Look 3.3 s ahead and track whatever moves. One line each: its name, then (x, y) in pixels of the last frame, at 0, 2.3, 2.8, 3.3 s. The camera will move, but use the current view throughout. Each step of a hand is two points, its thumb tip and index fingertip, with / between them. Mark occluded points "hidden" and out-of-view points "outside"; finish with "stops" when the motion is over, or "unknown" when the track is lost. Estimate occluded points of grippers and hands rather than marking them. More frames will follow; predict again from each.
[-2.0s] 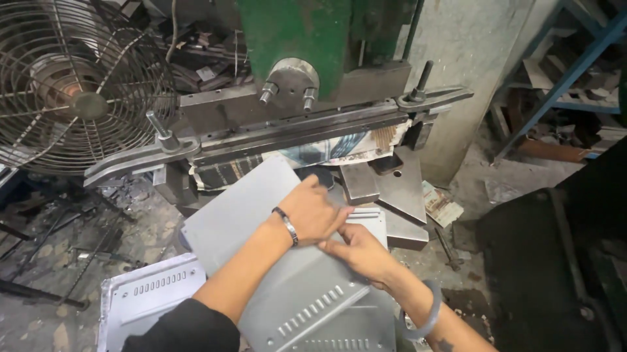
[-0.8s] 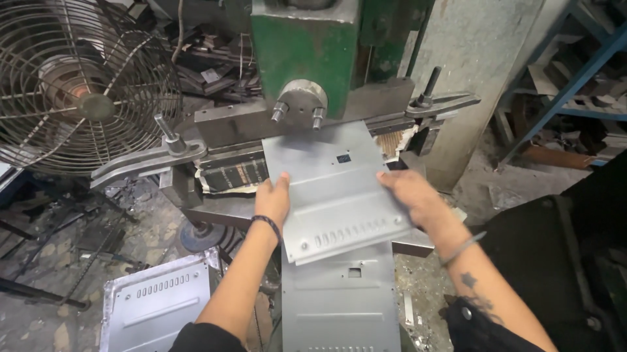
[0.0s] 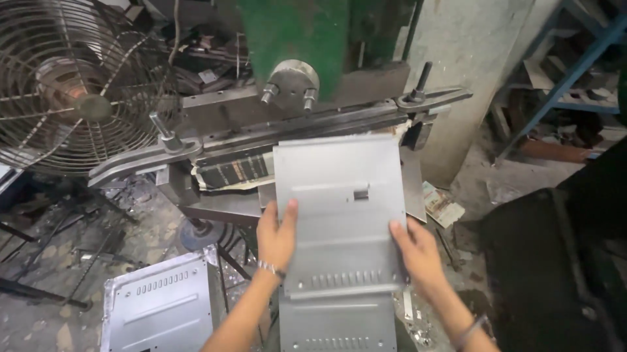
grey vented metal panel: (341, 215) (334, 283) stops
right hand: (392, 226)/(384, 221) (414, 252)/(421, 242) (405, 245)/(413, 236) (424, 236)/(432, 228)

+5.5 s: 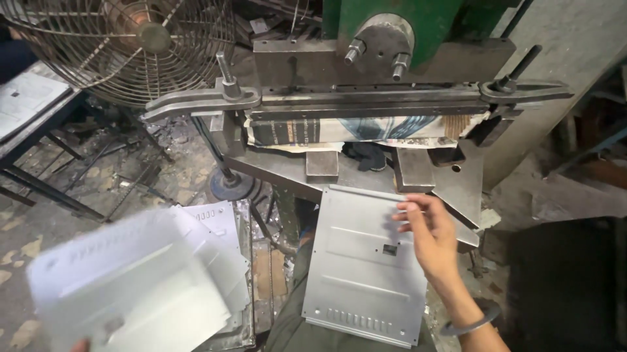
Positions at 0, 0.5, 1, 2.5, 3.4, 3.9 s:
grey vented metal panel: (127, 291) (367, 169) (385, 160) (375, 175) (363, 189) (388, 158)
left hand: (64, 347)/(68, 323) (317, 176)/(322, 172) (340, 152)/(348, 155) (321, 164)/(321, 169) (338, 168)/(298, 138) (340, 136)/(340, 139)
right hand: (413, 206)/(408, 198) (417, 160)/(408, 163) (428, 145)/(424, 154) (431, 168)/(416, 174) (418, 188)/(401, 197) (436, 147)/(425, 159)

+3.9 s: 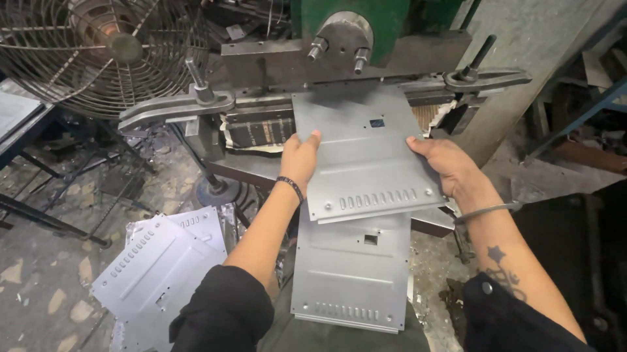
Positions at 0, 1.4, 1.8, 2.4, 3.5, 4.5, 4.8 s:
grey vented metal panel: (364, 152) (356, 189) (341, 248) (356, 259) stops
grey vented metal panel: (160, 284) (160, 284) (159, 280) (109, 283) (363, 151) (355, 182) (353, 206)
left hand: (317, 133)/(319, 137) (303, 184)/(295, 177) (190, 257)/(156, 262) (113, 295)/(107, 302) (316, 148)/(315, 150) (301, 177)/(300, 181) (290, 129)/(284, 157)
right hand: (409, 138)/(401, 150) (404, 213)/(415, 200) (386, 278)/(415, 228) (392, 231)/(408, 205) (405, 138)/(407, 145) (397, 186)/(395, 188) (467, 169)/(425, 174)

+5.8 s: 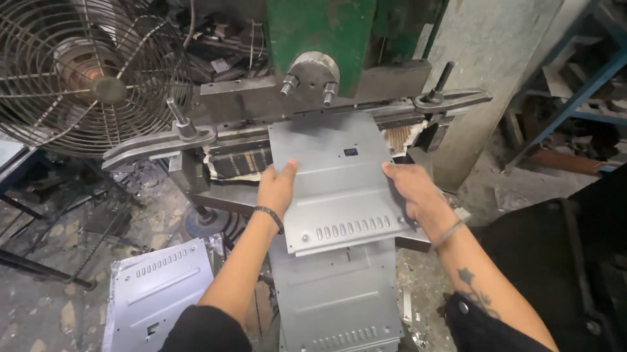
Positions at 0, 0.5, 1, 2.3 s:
grey vented metal panel: (338, 181) (335, 180) (335, 179) (332, 287)
left hand: (293, 162)/(293, 171) (290, 159)/(290, 168) (288, 156)/(290, 166) (296, 250)/(278, 247)
right hand: (384, 165)/(380, 172) (382, 161)/(384, 168) (382, 159)/(386, 167) (374, 270)/(397, 253)

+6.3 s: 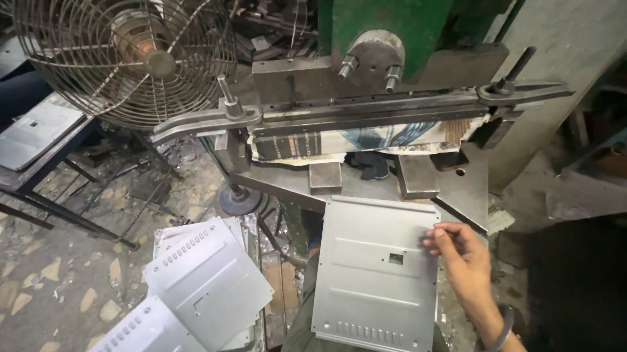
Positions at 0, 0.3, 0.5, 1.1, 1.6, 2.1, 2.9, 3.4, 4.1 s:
grey vented metal panel: hidden (208, 283) (342, 223) (389, 173) (392, 174) (390, 180) (326, 229) (386, 176) (391, 172)
right hand: (440, 232)/(435, 227) (410, 224)/(404, 219) (416, 197)/(393, 203) (429, 145)/(430, 151) (428, 146)/(429, 152) (427, 154)/(427, 158) (371, 235)/(364, 227) (440, 172)/(428, 178) (441, 168)/(431, 177)

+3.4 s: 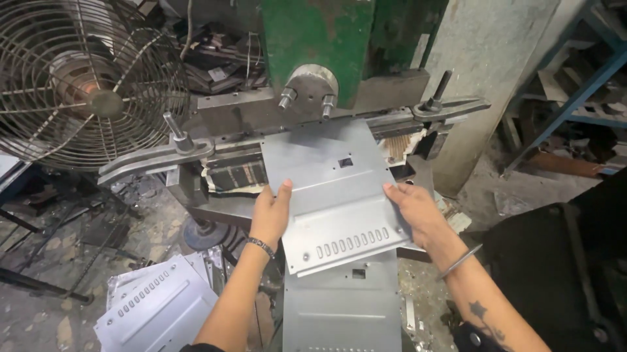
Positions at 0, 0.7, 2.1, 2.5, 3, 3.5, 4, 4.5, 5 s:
grey vented metal panel: (333, 194) (337, 189) (337, 296) (337, 291) (339, 299) stops
grey vented metal panel: (165, 318) (165, 318) (165, 318) (165, 318) (147, 338) (212, 290) (331, 201) (341, 193) (341, 197)
left hand: (288, 182)/(273, 183) (288, 172)/(293, 177) (306, 274)/(276, 262) (303, 255)/(268, 244) (177, 337)/(144, 332) unknown
right hand: (386, 186)/(377, 192) (387, 182)/(380, 191) (369, 289)/(404, 269) (372, 268)/(399, 254) (431, 259)/(441, 251) (391, 259)/(385, 253) (375, 185)/(372, 191) (380, 174)/(382, 182) (381, 175)/(379, 180)

